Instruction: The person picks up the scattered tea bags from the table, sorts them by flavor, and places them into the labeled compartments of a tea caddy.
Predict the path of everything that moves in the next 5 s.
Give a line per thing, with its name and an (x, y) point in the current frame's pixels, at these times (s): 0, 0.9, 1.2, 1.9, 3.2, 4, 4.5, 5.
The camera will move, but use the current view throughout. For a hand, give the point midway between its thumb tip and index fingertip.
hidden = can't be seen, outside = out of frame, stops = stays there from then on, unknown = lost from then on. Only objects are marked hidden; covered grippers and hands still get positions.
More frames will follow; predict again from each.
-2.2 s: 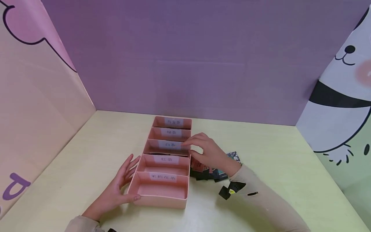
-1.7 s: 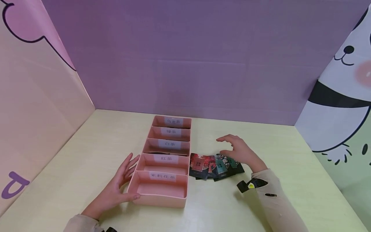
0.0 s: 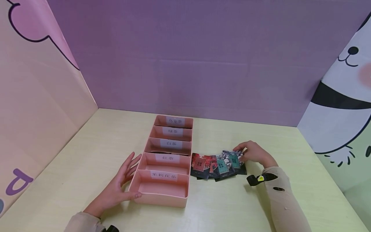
teal and black tea bag: (235, 162) (243, 150) (240, 145) (225, 136) (193, 143) (193, 133) (191, 129) (183, 136)
right hand: (230, 155) (239, 142) (238, 137) (226, 130) (197, 138) (197, 132) (195, 128) (188, 133)

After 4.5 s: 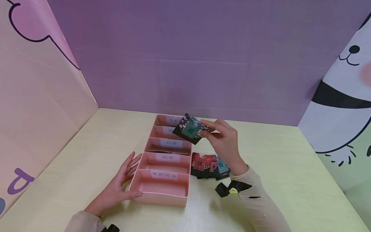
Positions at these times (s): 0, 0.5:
teal and black tea bag: (191, 130) (182, 136)
right hand: (195, 128) (188, 132)

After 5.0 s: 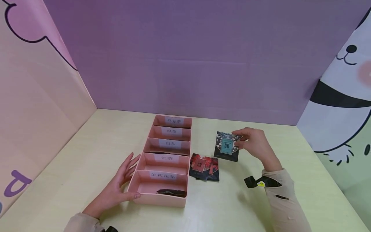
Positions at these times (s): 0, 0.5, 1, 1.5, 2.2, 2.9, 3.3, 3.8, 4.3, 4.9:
teal and black tea bag: (227, 146) (215, 144) (196, 147) (172, 159) (155, 181) (148, 189) stops
right hand: (227, 138) (216, 138) (200, 142) (177, 153) (158, 175) (154, 191) (159, 188) (189, 152) (200, 148) (206, 157)

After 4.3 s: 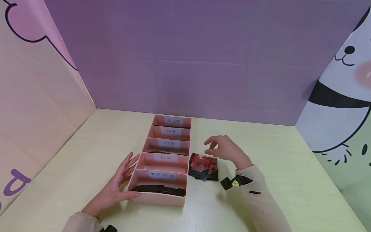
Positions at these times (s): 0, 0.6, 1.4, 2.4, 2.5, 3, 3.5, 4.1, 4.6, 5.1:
red and black tea bag: (212, 169) (212, 169) (210, 169) (218, 163) (220, 162) (226, 154) (214, 145) (184, 146) (164, 158) (156, 168)
right hand: (200, 148) (205, 157) (207, 162) (218, 152) (219, 151) (226, 144) (218, 137) (191, 138) (168, 151) (160, 169)

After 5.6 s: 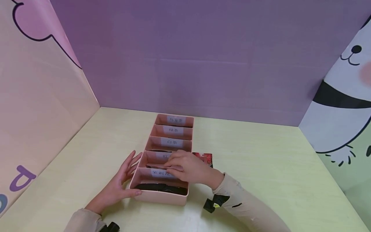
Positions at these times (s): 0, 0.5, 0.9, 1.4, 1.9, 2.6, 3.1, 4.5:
red and black tea bag: (205, 160) (205, 160) (205, 160) (202, 163) (205, 162) (211, 149) (206, 142) (175, 165)
right hand: (161, 169) (179, 150) (198, 143) (196, 158) (202, 157) (213, 141) (211, 135) (179, 162)

